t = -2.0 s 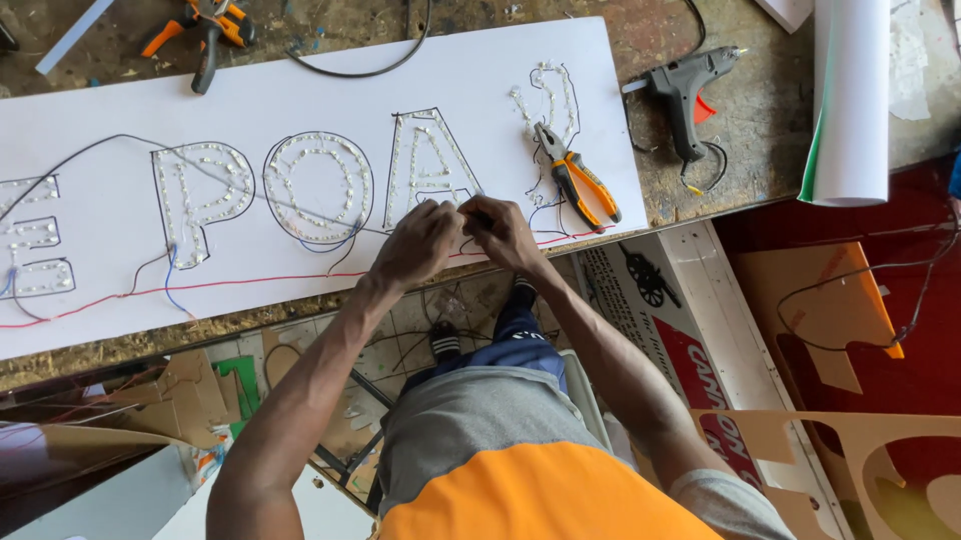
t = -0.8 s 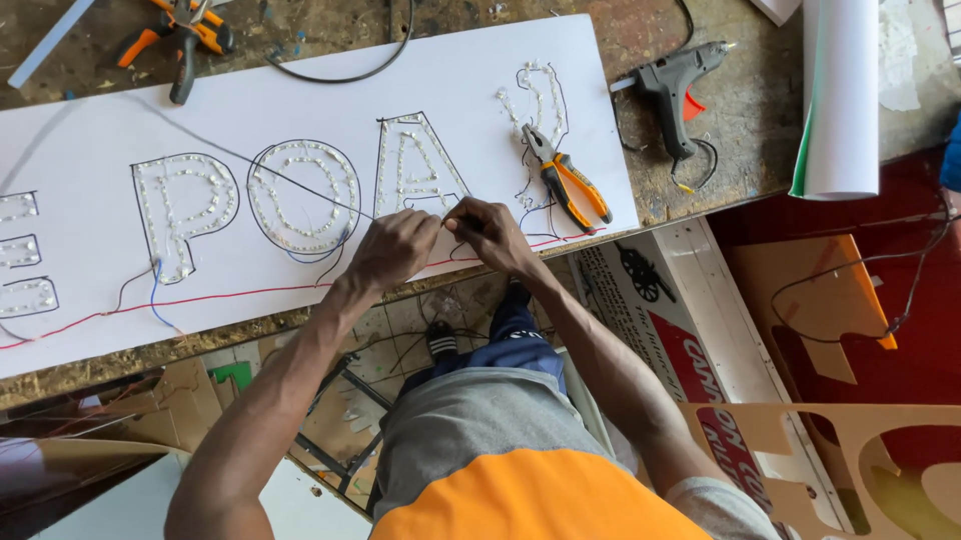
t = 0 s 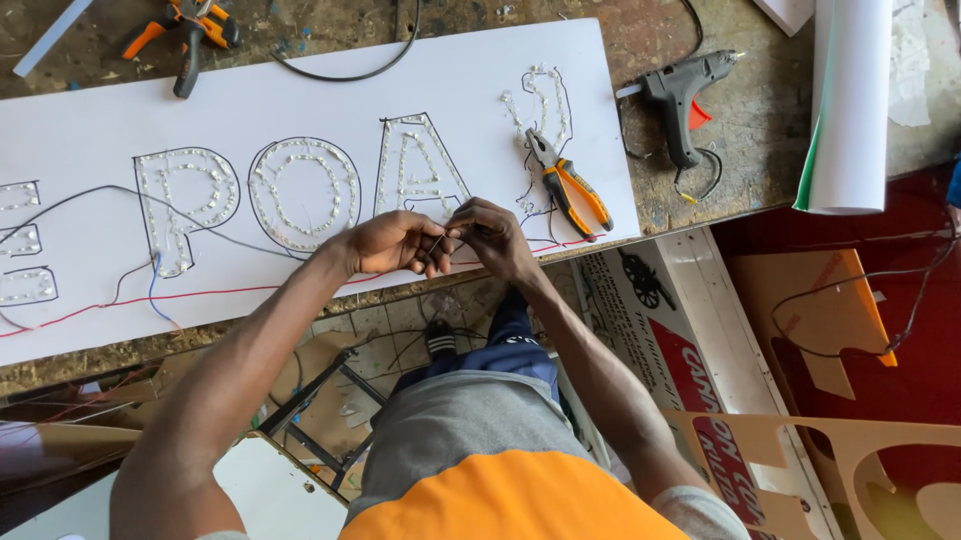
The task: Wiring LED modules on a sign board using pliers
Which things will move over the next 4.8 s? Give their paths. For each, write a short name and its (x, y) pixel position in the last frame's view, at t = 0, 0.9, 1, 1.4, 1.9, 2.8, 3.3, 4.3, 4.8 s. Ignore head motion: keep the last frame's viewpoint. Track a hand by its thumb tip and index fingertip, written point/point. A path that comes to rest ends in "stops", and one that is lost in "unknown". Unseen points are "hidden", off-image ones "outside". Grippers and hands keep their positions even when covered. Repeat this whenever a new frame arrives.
orange and black combination pliers: (563, 180) (563, 180) (563, 180) (563, 180) (563, 180) (563, 180) (556, 171) (642, 180) (396, 237)
long thin black wire: (173, 210) (175, 158) (175, 167) (177, 161) (199, 133) (233, 119) (225, 127) (124, 166) (103, 181)
left hand: (440, 230)/(455, 251) (433, 219)/(442, 243) (441, 229)/(448, 252) (444, 235)/(448, 254) (429, 241)/(423, 235) (420, 237)/(427, 237) (406, 236)/(403, 208) (287, 217)/(295, 216) (287, 229)/(295, 227)
right hand: (448, 229)/(442, 228) (442, 228)/(441, 228) (442, 229)/(442, 229) (443, 230)/(442, 234) (437, 232)/(437, 229) (443, 241)/(447, 245) (543, 183)/(536, 155) (608, 174)/(620, 152) (394, 258)/(388, 248)

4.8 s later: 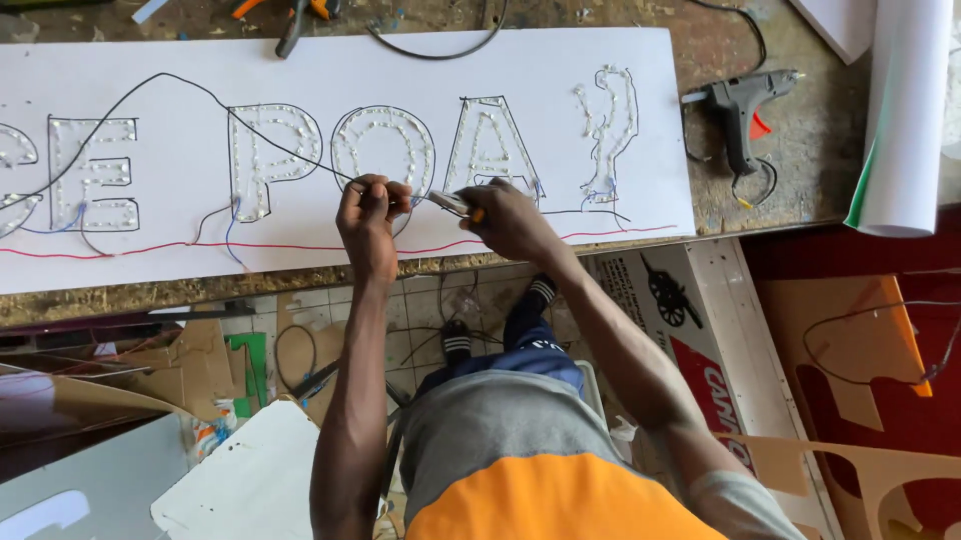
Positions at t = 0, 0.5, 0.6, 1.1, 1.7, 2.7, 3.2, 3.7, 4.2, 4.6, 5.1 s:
orange and black combination pliers: (466, 210) (461, 200) (463, 197) (469, 219) (575, 148) (428, 274) (417, 274) (413, 285) (416, 292) (416, 285) (424, 284)
long thin black wire: (233, 114) (230, 124) (224, 135) (229, 141) (239, 148) (204, 126) (202, 127) (212, 110) (244, 113) stops
left hand: (379, 183)/(385, 183) (368, 202)/(375, 196) (368, 211)/(371, 205) (362, 216)/(356, 212) (346, 216)/(337, 214) (343, 215)/(333, 212) (346, 217)/(342, 214) (363, 216)/(347, 208) (339, 202)/(341, 209) (352, 208)/(351, 211) (295, 179)/(307, 190)
right hand: (468, 225)/(463, 215) (456, 218)/(463, 210) (460, 217)/(466, 208) (481, 225)/(472, 217) (565, 113)/(559, 101) (404, 258)/(398, 242) (394, 281)/(394, 245) (389, 292)/(388, 259) (392, 299)/(392, 270) (391, 293)/(390, 262) (396, 285)/(398, 258)

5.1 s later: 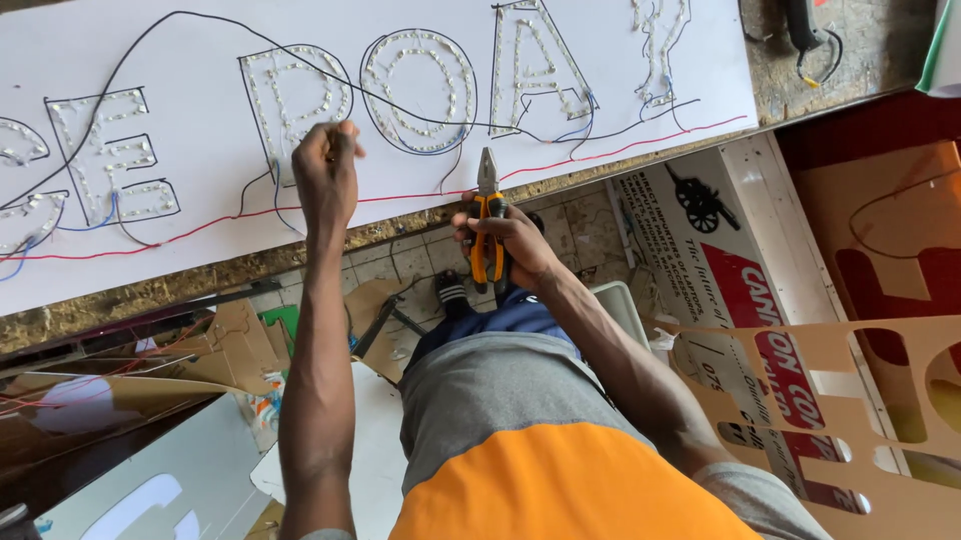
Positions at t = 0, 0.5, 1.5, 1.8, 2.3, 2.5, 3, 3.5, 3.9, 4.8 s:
orange and black combination pliers: (488, 220) (474, 222) (417, 225) (419, 227) (419, 228) (425, 227) (428, 215) (428, 211) (429, 209) (457, 241)
long thin black wire: (278, 46) (252, 52) (239, 108) (239, 107) (240, 114) (241, 112) (244, 70) (248, 59) (241, 68) (263, 48)
left hand: (348, 124)/(358, 135) (396, 136)/(395, 135) (386, 174)/(391, 172) (387, 179)/(394, 165) (387, 179)/(395, 168) (376, 179)/(384, 155) (353, 157)/(376, 145) (365, 155)/(389, 159) (361, 149)/(362, 141) (403, 136)/(397, 142)
right hand: (469, 224)/(462, 196) (459, 254)/(445, 213) (407, 241)/(401, 213) (409, 237)/(404, 208) (409, 240)/(405, 206) (415, 236)/(412, 206) (421, 241)/(424, 185) (431, 236)/(416, 200) (427, 229)/(422, 193) (464, 261)/(445, 223)

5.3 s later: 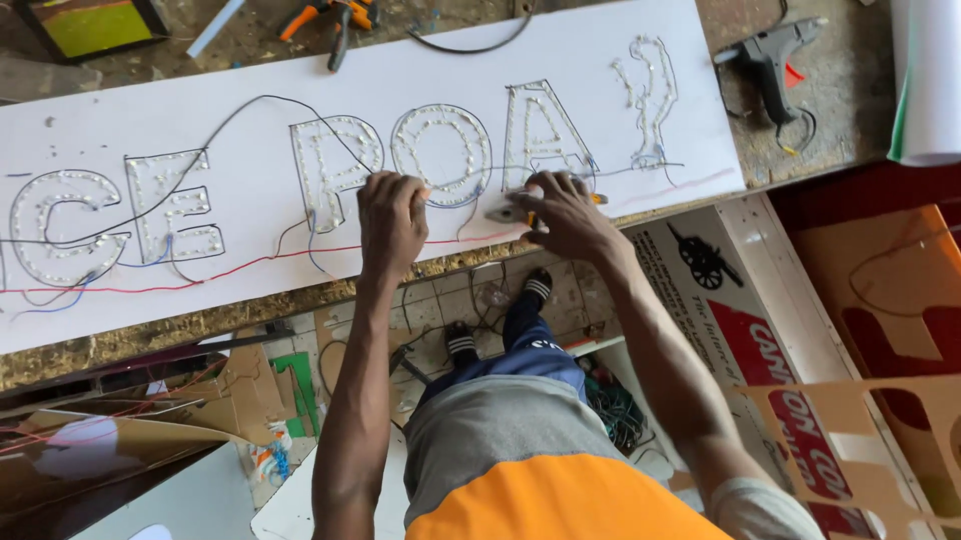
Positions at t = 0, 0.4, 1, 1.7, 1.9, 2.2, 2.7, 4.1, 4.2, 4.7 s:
long thin black wire: (311, 110) (292, 111) (279, 124) (290, 132) (297, 130) (295, 123) (290, 126) (281, 135) stops
left hand: (424, 191)/(422, 196) (422, 197)/(419, 199) (450, 209)/(450, 216) (461, 224)/(470, 218) (463, 221)/(470, 214) (453, 223)/(457, 214) (454, 227)/(453, 221) (442, 211)/(446, 214) (439, 207)/(447, 213) (451, 223)/(454, 228)
right hand: (526, 241)/(519, 210) (435, 219)/(434, 207) (467, 237)/(463, 240) (467, 210)/(468, 218) (465, 204)/(463, 203) (470, 209)/(462, 206) (463, 212)/(456, 211) (464, 228)/(460, 218) (454, 222)/(456, 211) (458, 214)/(457, 212)

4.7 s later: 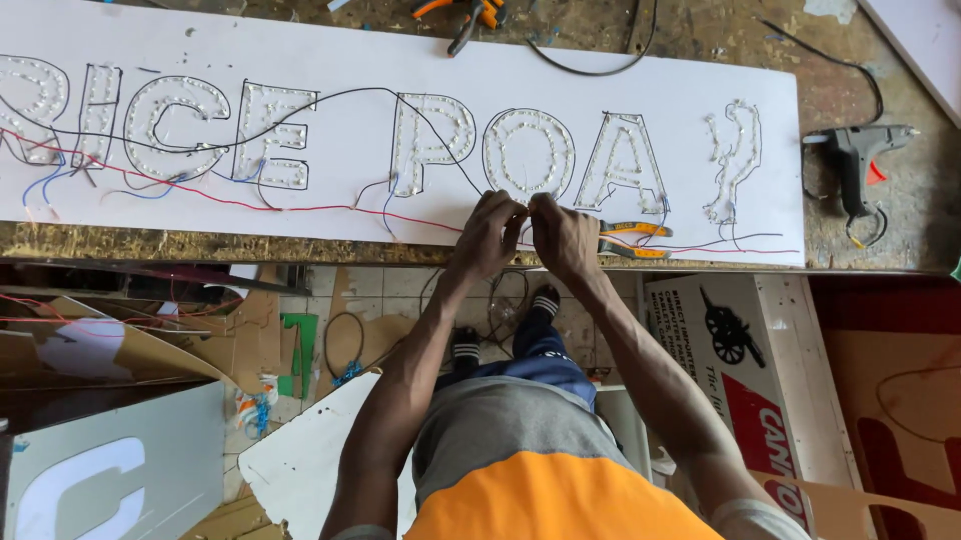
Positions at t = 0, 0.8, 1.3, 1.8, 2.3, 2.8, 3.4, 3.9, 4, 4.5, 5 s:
long thin black wire: (393, 93) (392, 95) (400, 93) (392, 85) (388, 84) (385, 84) (374, 96) stops

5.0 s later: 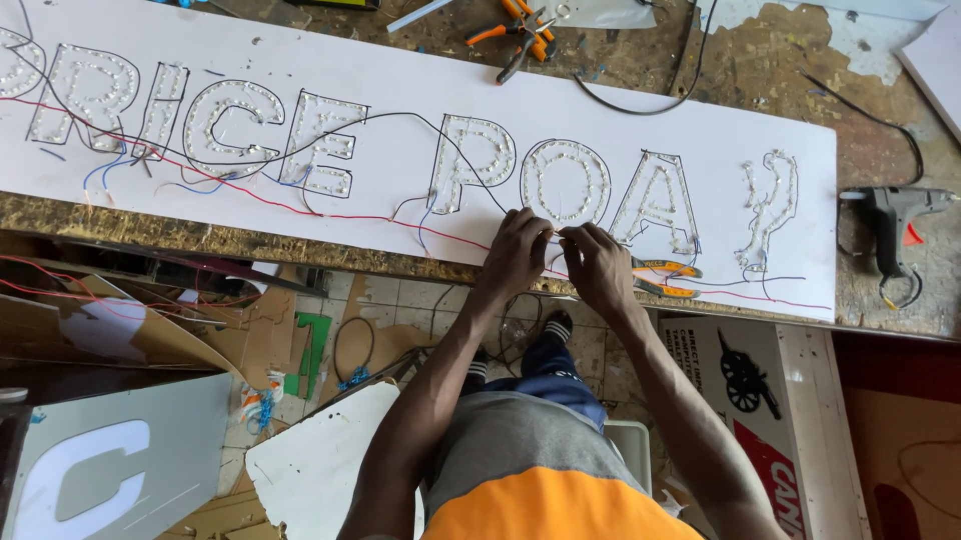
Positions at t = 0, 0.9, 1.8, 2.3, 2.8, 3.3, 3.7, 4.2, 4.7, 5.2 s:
right hand: (563, 240)/(558, 235) (561, 234)/(556, 238) (559, 235)/(556, 234) (556, 235)/(555, 236) (557, 235)/(554, 238) (561, 236)/(556, 237) (557, 227)/(551, 227) (559, 238)/(562, 249) (555, 233)/(558, 245) (556, 240)/(571, 218)

